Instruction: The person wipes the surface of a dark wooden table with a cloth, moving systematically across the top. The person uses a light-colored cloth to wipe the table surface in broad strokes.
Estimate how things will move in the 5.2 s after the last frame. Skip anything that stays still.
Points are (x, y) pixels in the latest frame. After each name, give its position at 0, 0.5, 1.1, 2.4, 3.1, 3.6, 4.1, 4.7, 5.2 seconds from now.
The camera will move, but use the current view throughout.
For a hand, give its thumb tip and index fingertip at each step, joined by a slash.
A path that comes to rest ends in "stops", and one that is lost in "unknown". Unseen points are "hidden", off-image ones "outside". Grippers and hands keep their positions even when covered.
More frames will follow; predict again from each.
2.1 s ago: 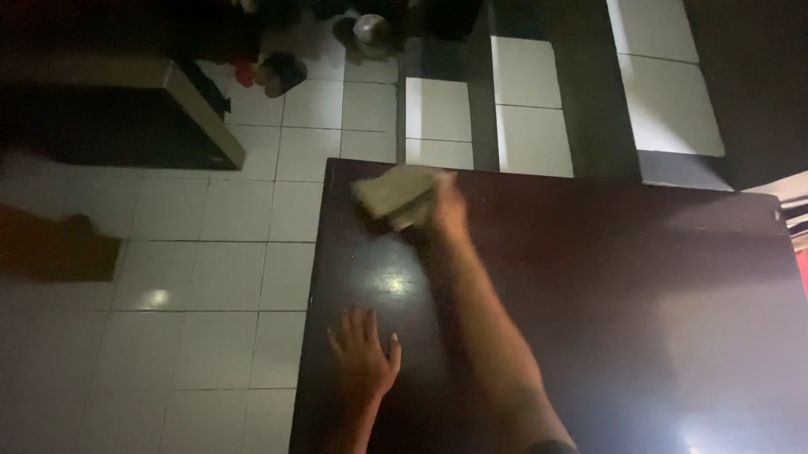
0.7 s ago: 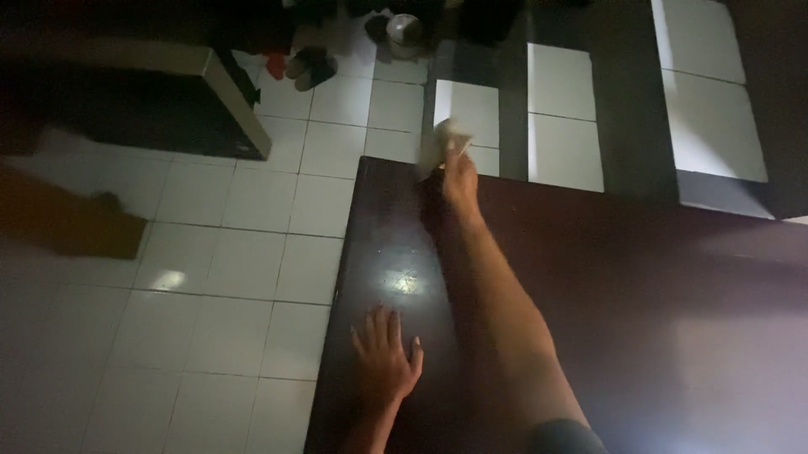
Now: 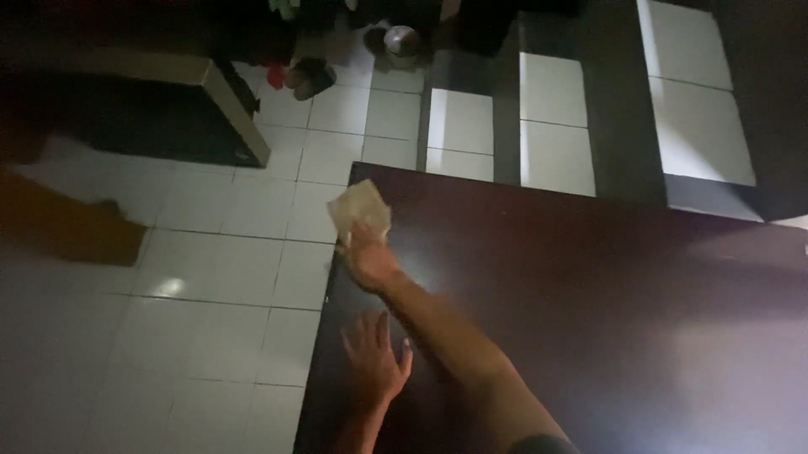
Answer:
beige wiping cloth: (360, 212) (517, 232) (550, 249) (498, 267) (348, 273) (714, 306) (693, 312) (578, 276) (488, 282)
right hand: (345, 251)/(354, 224) (553, 234)/(538, 233) (511, 250)/(519, 252) (459, 274)/(468, 271) (389, 256)/(378, 258) (732, 309)/(729, 299) (651, 299)/(673, 295) (535, 273)/(551, 265) (531, 277)/(508, 281)

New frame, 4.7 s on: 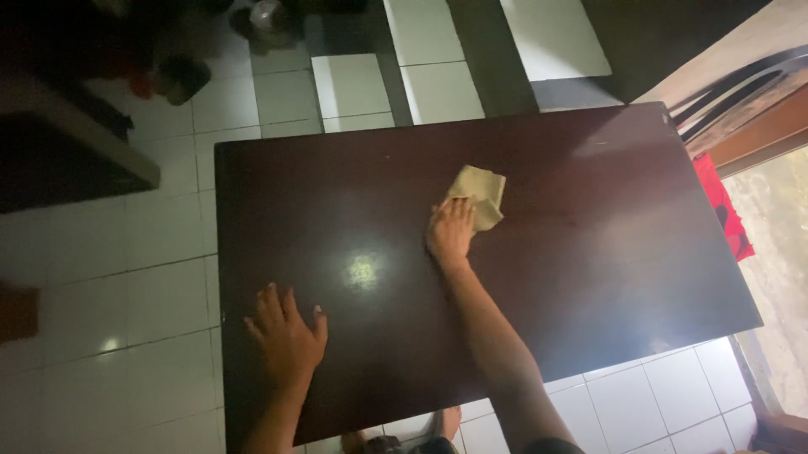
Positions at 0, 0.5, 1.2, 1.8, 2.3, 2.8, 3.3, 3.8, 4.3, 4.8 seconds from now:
beige wiping cloth: (475, 199) (371, 224) (573, 200) (630, 186) (583, 200) (615, 182) (624, 198) (481, 204) (749, 207) (647, 192)
left hand: (317, 310)/(287, 289) (314, 313)/(283, 291) (445, 278)/(423, 254) (469, 269)/(448, 245) (471, 272)/(446, 247) (471, 269)/(447, 243) (470, 272)/(446, 246) (468, 272)/(443, 247) (469, 271)/(442, 247) (461, 274)/(436, 248)
right hand: (435, 208)/(450, 197) (408, 206)/(393, 218) (537, 203)/(541, 208) (671, 175)/(650, 176) (554, 214)/(558, 204) (678, 178)/(646, 184) (590, 197)/(594, 205) (524, 185)/(493, 197) (734, 206)/(719, 207) (610, 196)/(612, 197)

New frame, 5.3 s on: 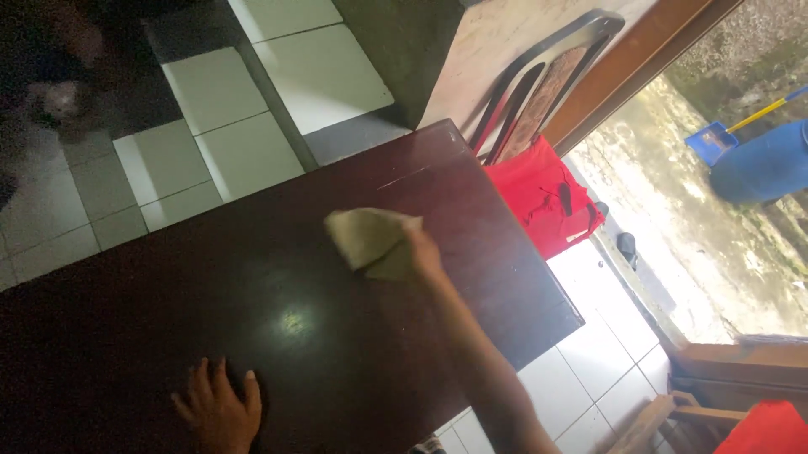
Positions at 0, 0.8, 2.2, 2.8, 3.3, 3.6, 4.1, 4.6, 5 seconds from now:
beige wiping cloth: (374, 241) (425, 203) (404, 161) (436, 162) (441, 162) (439, 159) (435, 143) (441, 143) (442, 142)
left hand: (249, 373)/(220, 362) (288, 315)/(259, 306) (288, 320)/(254, 310) (288, 315)/(255, 307) (288, 317)/(256, 307) (289, 317)/(257, 307) (289, 317)/(257, 306) (291, 316)/(257, 306) (289, 319)/(258, 313)
right hand: (408, 225)/(407, 230) (399, 223)/(403, 207) (413, 145)/(408, 128) (461, 149)/(454, 150) (452, 206)/(444, 194) (451, 195)/(456, 188) (429, 162)/(435, 142) (405, 157)/(423, 133) (413, 153)/(422, 137)

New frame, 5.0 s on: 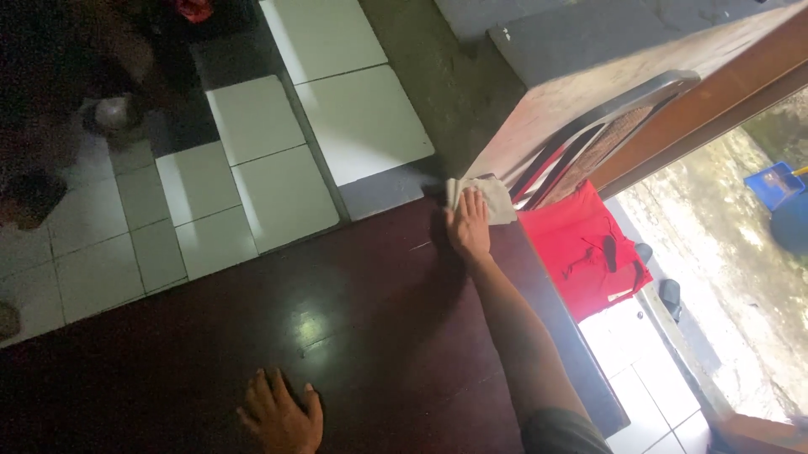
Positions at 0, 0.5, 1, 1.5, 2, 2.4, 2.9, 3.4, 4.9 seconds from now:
beige wiping cloth: (481, 201) (481, 202) (476, 201) (408, 222) (549, 180) (506, 189) (469, 200) (528, 213) (489, 263)
left hand: (306, 385)/(275, 374) (308, 385)/(275, 372) (307, 386)/(276, 373) (306, 386)/(273, 373) (306, 386)/(273, 374) (309, 389)/(273, 374) (304, 388)/(272, 375) (306, 385)/(272, 374) (315, 375)/(311, 368)
right hand: (449, 210)/(460, 193) (446, 216)/(462, 193) (449, 208)/(454, 190) (429, 216)/(414, 207) (550, 176)/(549, 174) (489, 190)/(498, 171) (439, 218)/(451, 197) (554, 202)/(550, 191) (526, 252)/(523, 244)

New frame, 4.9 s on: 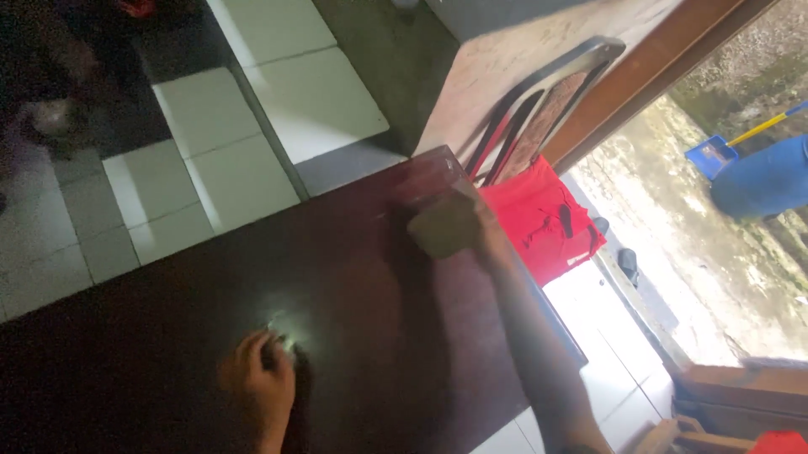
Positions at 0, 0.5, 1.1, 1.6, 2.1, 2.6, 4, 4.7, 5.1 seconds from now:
beige wiping cloth: (446, 226) (484, 208) (470, 245) (497, 226) (460, 270) (567, 240) (509, 262) (548, 295) (531, 298)
right hand: (478, 210)/(477, 206) (471, 217)/(484, 197) (504, 220)/(494, 219) (492, 235)/(502, 212) (441, 294)/(445, 264) (552, 238)/(558, 219) (510, 276)/(514, 255) (573, 300)/(572, 289) (533, 301)/(540, 292)

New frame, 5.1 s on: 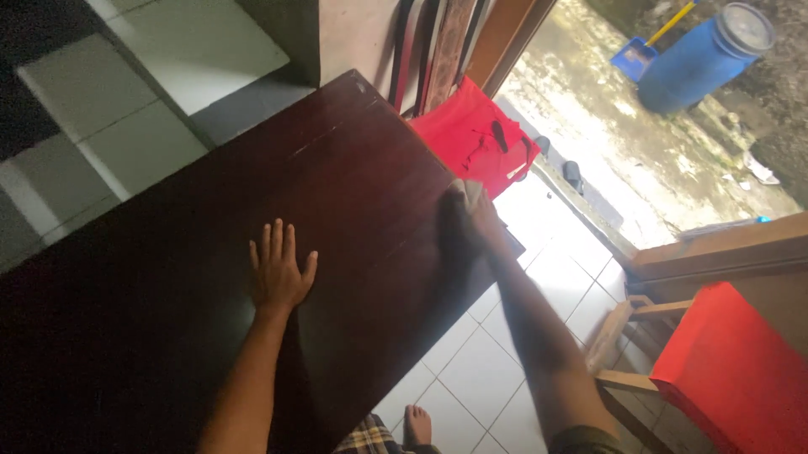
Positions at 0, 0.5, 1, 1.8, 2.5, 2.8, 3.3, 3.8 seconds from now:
beige wiping cloth: (462, 204) (446, 225) (505, 188) (450, 268) (497, 245) (491, 258) (424, 310) (478, 227)
left hand: (315, 254)/(292, 229) (359, 300)/(325, 277) stops
right hand: (464, 207)/(470, 197) (429, 248)/(428, 218) (521, 184)/(521, 158) (468, 276)/(455, 265) (506, 261)/(497, 232) (487, 289)/(474, 255) (429, 318)/(419, 303) (469, 237)/(471, 212)

